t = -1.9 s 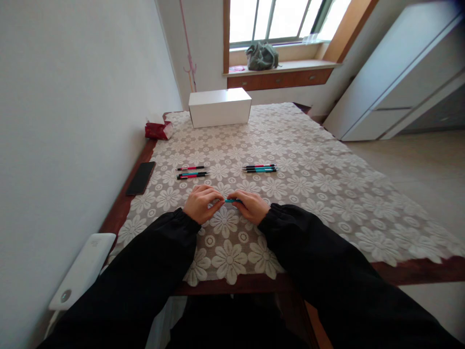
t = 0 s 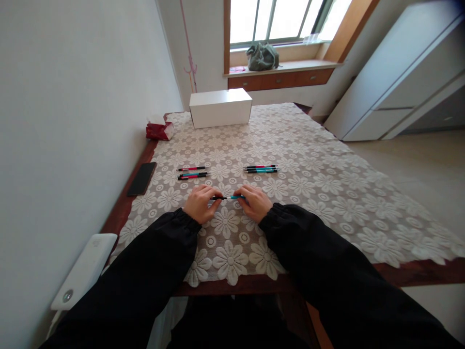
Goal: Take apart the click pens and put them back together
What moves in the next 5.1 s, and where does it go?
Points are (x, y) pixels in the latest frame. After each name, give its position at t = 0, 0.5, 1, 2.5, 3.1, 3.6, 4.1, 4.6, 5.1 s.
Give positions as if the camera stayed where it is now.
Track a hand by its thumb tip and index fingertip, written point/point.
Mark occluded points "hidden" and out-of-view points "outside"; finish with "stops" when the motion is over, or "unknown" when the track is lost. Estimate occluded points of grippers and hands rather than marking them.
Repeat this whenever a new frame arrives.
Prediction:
teal and black click pen: (234, 198) (230, 199) (229, 200) (232, 200) (232, 200) (232, 199) (244, 186) (260, 176) (258, 175)
left hand: (219, 201)/(221, 199) (221, 202)/(225, 200) (221, 200)/(222, 206) (222, 200)/(222, 202) (221, 197)/(220, 196) (222, 199)/(220, 200) (216, 194)/(215, 183) (206, 191)/(203, 177) (195, 186)/(199, 179)
right hand: (239, 199)/(234, 198) (235, 200)/(229, 200) (236, 202)/(229, 202) (234, 202)/(233, 201) (234, 200)/(232, 200) (233, 202)/(234, 203) (245, 188)/(244, 188) (263, 176)/(260, 174) (260, 176)/(259, 175)

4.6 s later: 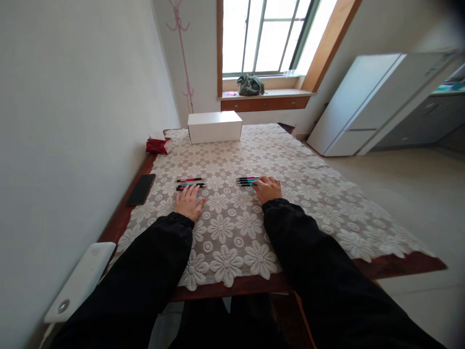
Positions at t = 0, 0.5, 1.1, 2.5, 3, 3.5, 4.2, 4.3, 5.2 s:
red and black click pen: (190, 187) (189, 190) (202, 197) (222, 202) (227, 206) (227, 207) (227, 209) (227, 207) (226, 205)
left hand: (203, 200)/(201, 187) (194, 195)/(197, 189) (203, 197)/(209, 195) (220, 204)/(215, 203) (219, 210)/(220, 205) (219, 207)/(219, 208) (220, 208)/(219, 212) (221, 210)/(221, 209) (218, 209)/(220, 207)
right hand: (255, 186)/(253, 185) (252, 186)/(251, 185) (253, 184)/(251, 185) (228, 207)/(228, 205) (228, 209)/(229, 211) (228, 210)/(228, 212) (227, 212)/(226, 210) (227, 213)/(225, 209) (234, 195)/(231, 203)

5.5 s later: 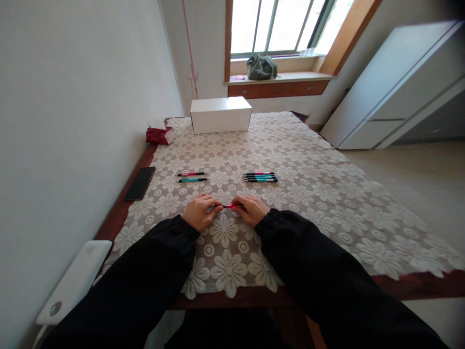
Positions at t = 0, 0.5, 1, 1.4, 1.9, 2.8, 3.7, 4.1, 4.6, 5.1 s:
red and black click pen: (230, 207) (231, 206) (235, 202) (240, 198) (238, 203) (239, 202) (242, 200) (238, 201) (234, 205) (234, 207)
right hand: (233, 208)/(232, 207) (235, 209)/(231, 205) (238, 202)/(235, 202) (243, 198)/(238, 196) (236, 206)/(236, 208) (239, 207)/(240, 210) (242, 200)/(241, 201) (237, 202)/(237, 203) (232, 208)/(231, 208) (232, 208)/(230, 208)

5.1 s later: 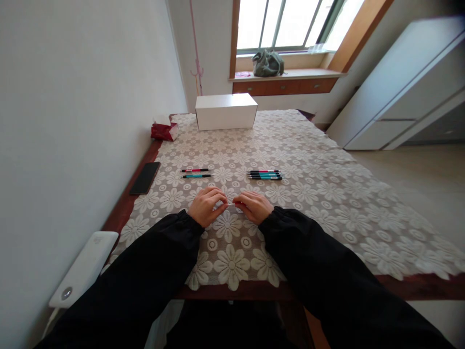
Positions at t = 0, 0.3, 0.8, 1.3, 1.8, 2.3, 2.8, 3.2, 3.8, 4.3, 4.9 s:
left hand: (228, 205)/(227, 205) (220, 209)/(223, 203) (222, 207)/(222, 208) (223, 205)/(223, 206) (228, 207)/(229, 208) (215, 198)/(217, 198) (218, 199)/(221, 199) (221, 201)/(224, 200) (229, 208)/(231, 206) stops

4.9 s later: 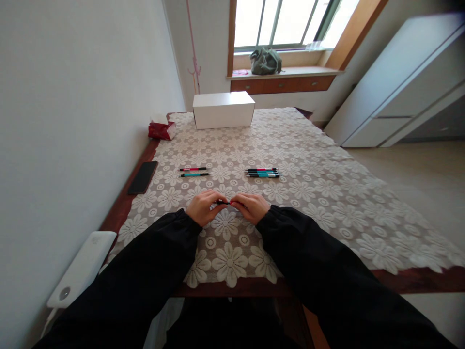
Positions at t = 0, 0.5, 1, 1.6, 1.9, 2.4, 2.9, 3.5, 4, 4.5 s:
red and black click pen: (232, 203) (233, 203) (232, 202) (232, 201) (232, 202) (234, 196) (249, 184) (267, 180) stops
teal and black click pen: (194, 175) (194, 175) (194, 175) (194, 175) (194, 175) (194, 175) (194, 175) (194, 175) (195, 179) (206, 189)
left hand: (227, 207)/(227, 204) (226, 206)/(226, 203) (226, 204)/(226, 202) (225, 203)/(224, 199) (225, 204)/(224, 199) (222, 196)/(222, 201) (219, 194)/(218, 185) (201, 189)/(198, 175) (201, 189)/(200, 178) (206, 192)/(210, 188)
right hand: (233, 205)/(231, 205) (232, 205)/(232, 201) (232, 205)/(231, 203) (232, 205)/(233, 202) (232, 204)/(233, 202) (235, 198)/(235, 199) (250, 185)/(250, 186) (268, 180)/(267, 178) stops

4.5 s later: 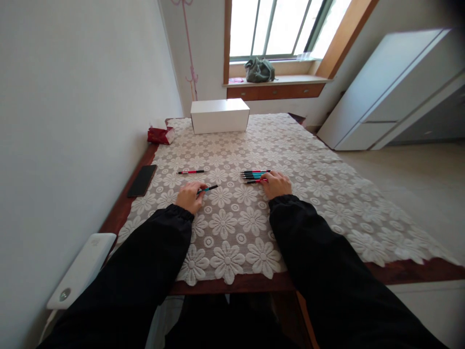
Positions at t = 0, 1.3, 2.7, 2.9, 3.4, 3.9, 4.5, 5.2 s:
teal and black click pen: (203, 190) (226, 196) (227, 200) (227, 201) (228, 203) (227, 202) (228, 203) (231, 200)
left hand: (204, 194)/(207, 190) (221, 199)/(218, 196) (224, 205)/(223, 202) (223, 206)/(222, 204) (223, 206)/(220, 208) (223, 203)/(221, 206) (224, 206)/(223, 206) (220, 203)/(221, 202)
right hand: (262, 180)/(261, 181) (235, 201)/(230, 200) (232, 205)/(233, 206) (232, 204)/(232, 206) (231, 206)/(231, 206) (232, 207)/(231, 205) (233, 207)/(228, 205) (233, 204)/(230, 203)

